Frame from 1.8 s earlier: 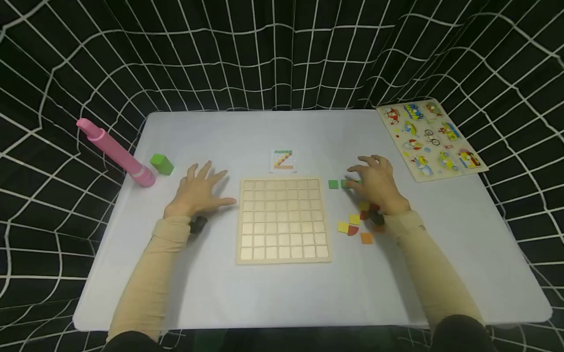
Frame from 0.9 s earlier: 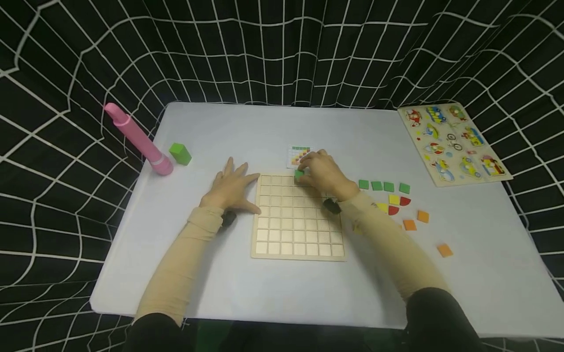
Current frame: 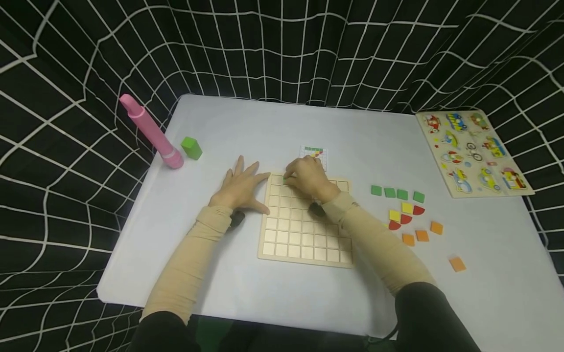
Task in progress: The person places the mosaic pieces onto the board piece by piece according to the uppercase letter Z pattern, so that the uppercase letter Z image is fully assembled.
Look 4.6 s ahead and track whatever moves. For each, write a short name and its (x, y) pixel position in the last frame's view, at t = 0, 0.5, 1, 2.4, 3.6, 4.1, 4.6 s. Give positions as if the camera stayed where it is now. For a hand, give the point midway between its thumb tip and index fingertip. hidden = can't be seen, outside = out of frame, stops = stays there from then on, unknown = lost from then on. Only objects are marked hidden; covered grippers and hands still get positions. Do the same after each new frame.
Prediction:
green square tile: (376, 190) (376, 190) hidden (329, 179) (301, 183) stops
right hand: (291, 180) (290, 180) (348, 171) (335, 180) (310, 180) (368, 178) (400, 194)

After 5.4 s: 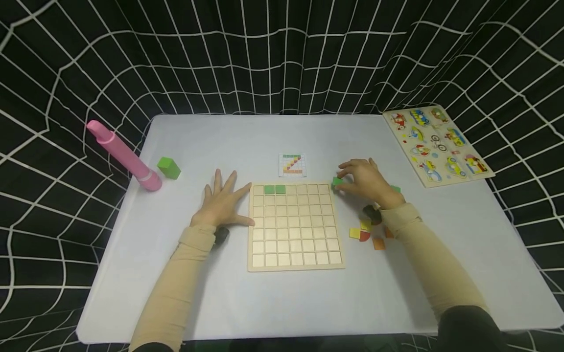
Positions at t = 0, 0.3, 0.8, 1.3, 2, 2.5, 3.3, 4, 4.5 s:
green square tile: (337, 182) (306, 184) (291, 190) stops
green square tile: (379, 190) (379, 190) (379, 190) (379, 190) (380, 189) (380, 189) (343, 178) (302, 189) (302, 188)
right hand: (343, 183) (312, 187) (296, 193) (297, 192) (362, 178) (386, 190) (350, 178) (307, 191) (324, 181)

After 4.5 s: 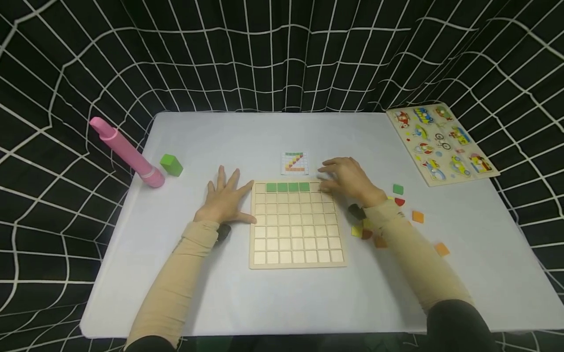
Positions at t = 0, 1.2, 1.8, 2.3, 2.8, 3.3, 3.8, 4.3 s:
green square tile: (397, 189) (399, 188) (354, 179) (315, 186) stops
right hand: (326, 179) (404, 190) (360, 180) (320, 189) (319, 188) (356, 186) (403, 193) (403, 203)

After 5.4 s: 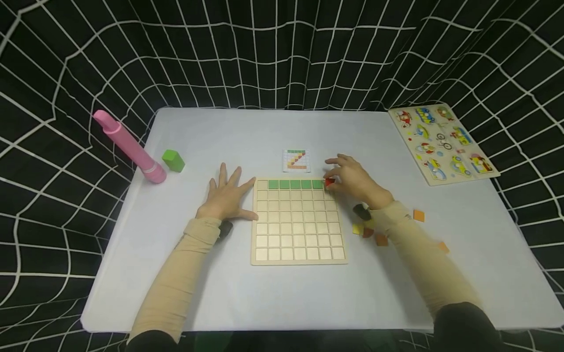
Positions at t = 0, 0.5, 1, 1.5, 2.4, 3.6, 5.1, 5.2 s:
red quarter-circle tile: (329, 182) (280, 193) (273, 194) (273, 194) (273, 194) (318, 194) stops
right hand: (332, 185) (283, 195) (275, 196) (279, 195) (276, 194) (324, 195) (396, 196) (398, 199)

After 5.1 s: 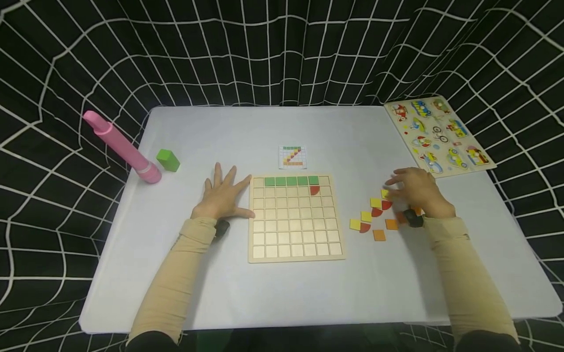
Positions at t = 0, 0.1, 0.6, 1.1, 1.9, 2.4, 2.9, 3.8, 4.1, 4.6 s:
yellow square tile: (385, 194) (386, 194) (378, 189) (307, 185) (302, 190) stops
red quarter-circle tile: (386, 204) (386, 204) (386, 204) (386, 204) (386, 204) (386, 204) (386, 204) (386, 204) (386, 206) (349, 191)
right hand: (392, 191) (395, 194) (388, 188) (318, 183) (316, 184) (322, 179) (364, 181) (392, 206) (393, 209) (357, 190)

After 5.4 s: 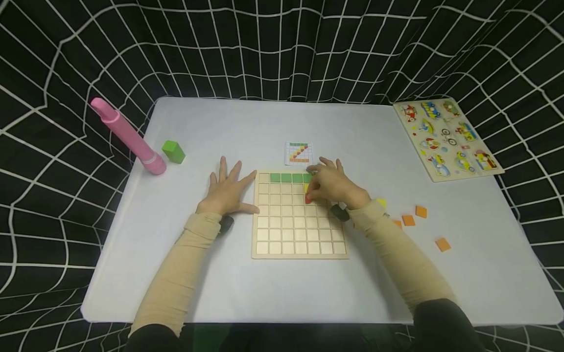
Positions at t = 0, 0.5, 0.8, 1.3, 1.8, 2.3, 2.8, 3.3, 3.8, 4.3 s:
yellow square tile: (382, 202) (382, 202) (382, 202) (382, 202) (382, 202) (376, 198) (350, 189) (316, 188) (302, 189) (300, 193)
right hand: (314, 200) (319, 197) (341, 191) (382, 196) (391, 204) (388, 199) (360, 191) (327, 191) (312, 193) (309, 195)

